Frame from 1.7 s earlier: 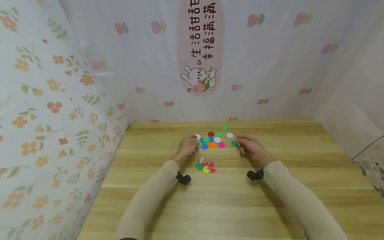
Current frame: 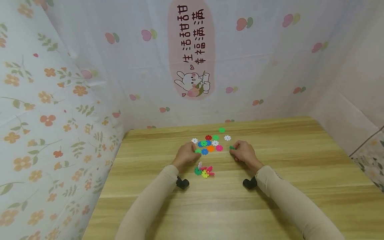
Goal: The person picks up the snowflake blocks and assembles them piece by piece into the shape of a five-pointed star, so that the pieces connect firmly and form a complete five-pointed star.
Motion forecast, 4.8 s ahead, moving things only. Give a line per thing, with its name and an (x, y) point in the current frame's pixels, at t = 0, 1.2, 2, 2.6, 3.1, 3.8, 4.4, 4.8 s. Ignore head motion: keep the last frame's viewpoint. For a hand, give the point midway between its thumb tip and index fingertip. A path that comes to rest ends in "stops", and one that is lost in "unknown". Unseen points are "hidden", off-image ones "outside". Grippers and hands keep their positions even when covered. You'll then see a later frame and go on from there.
light green snowflake block: (198, 151) (195, 150) (203, 152) (203, 154) (204, 153) (205, 157) (197, 157) (197, 159)
dark green snowflake block: (232, 148) (238, 149) (229, 150) (216, 153) (213, 153) (213, 157) (205, 158) (204, 160)
left hand: (200, 155) (198, 153) (207, 156) (207, 157) (207, 158) (208, 162) (201, 162) (201, 163)
right hand: (235, 152) (240, 148) (229, 150) (216, 154) (214, 154) (212, 158) (232, 139) (231, 132)

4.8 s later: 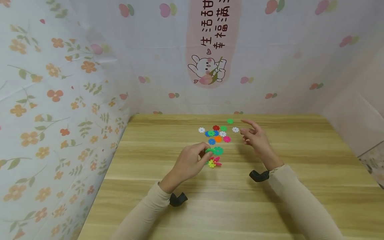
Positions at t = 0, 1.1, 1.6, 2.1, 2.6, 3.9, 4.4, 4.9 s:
dark green snowflake block: (218, 151) (222, 154) (224, 153) (225, 154) (225, 155) (226, 154) (226, 156) (225, 157)
pink snowflake block: (227, 139) (227, 139) (228, 139) (229, 140) (233, 141) (233, 140) (229, 148) (228, 150)
right hand: (244, 125) (230, 137) (229, 140) (230, 142) (231, 141) (232, 141) (229, 150) (228, 151)

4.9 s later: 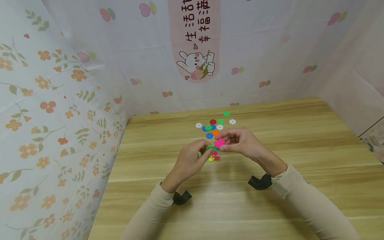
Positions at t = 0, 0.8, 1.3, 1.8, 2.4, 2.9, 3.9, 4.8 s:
dark green snowflake block: (216, 150) hidden hidden (218, 142) (213, 142) (217, 145) stops
pink snowflake block: (220, 143) (220, 143) (222, 143) (216, 138) (211, 137) (214, 142) stops
left hand: (214, 151) (216, 152) (218, 150) (212, 142) (208, 140) (213, 147) (202, 123) (200, 129)
right hand: (221, 144) (220, 147) (222, 146) (225, 134) (235, 131) (237, 131) (241, 130) (238, 130)

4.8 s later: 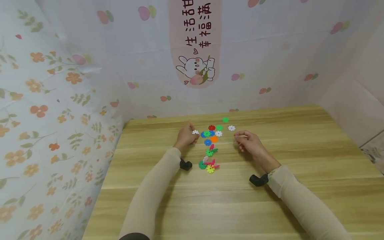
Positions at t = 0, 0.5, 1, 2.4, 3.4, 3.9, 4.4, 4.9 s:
white snowflake block: (195, 132) (197, 136) (197, 140) (196, 146) (210, 145) (215, 148) (216, 149) (215, 152)
light green snowflake block: (226, 120) (226, 120) (226, 120) (227, 124) (227, 137) (226, 147) (226, 149) (223, 151)
left hand: (198, 134) (201, 139) (203, 142) (202, 147) (213, 148) (217, 150) (219, 153) (218, 156)
right hand: (237, 137) (236, 134) (231, 121) (230, 125) (229, 137) (228, 147) (227, 149) (226, 151)

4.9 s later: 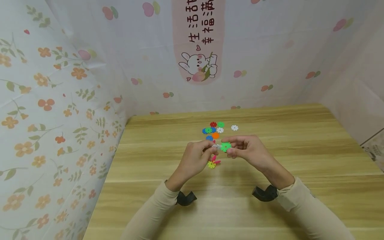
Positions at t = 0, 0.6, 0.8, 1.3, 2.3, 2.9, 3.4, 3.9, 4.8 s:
white snowflake block: (217, 147) (213, 143) (210, 142) (207, 145) (206, 148) (206, 149) (205, 149) (207, 148) (210, 149)
light green snowflake block: (225, 147) (221, 144) (218, 142) (215, 144) (215, 147) (215, 148) (214, 148) (216, 148) (219, 149)
white snowflake block: (235, 127) (235, 127) (235, 127) (235, 127) (234, 128) (235, 129) (234, 133) (231, 133) (226, 138)
left hand: (219, 151) (216, 148) (213, 146) (211, 148) (211, 152) (210, 152) (210, 151) (211, 152) (214, 152)
right hand: (227, 146) (225, 141) (232, 129) (239, 117) (238, 127) (238, 129) (237, 130) (235, 130) (228, 135)

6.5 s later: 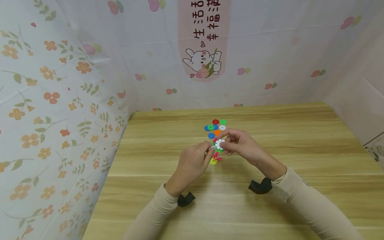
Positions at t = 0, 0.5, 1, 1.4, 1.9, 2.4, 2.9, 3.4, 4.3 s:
white snowflake block: (213, 147) (213, 148) (212, 149) (209, 142) (203, 137) (203, 145) stops
light green snowflake block: (220, 151) (220, 152) (217, 153) (214, 146) (211, 138) (208, 149) stops
white snowflake block: (220, 144) (219, 146) (216, 147) (214, 141) (208, 134) (201, 148) stops
left hand: (215, 152) (215, 154) (213, 153) (211, 146) (206, 138) (202, 146) (204, 146) (208, 125) (213, 128)
right hand: (221, 143) (221, 145) (218, 146) (215, 140) (229, 125) (233, 124) (231, 124) (235, 123) (231, 121)

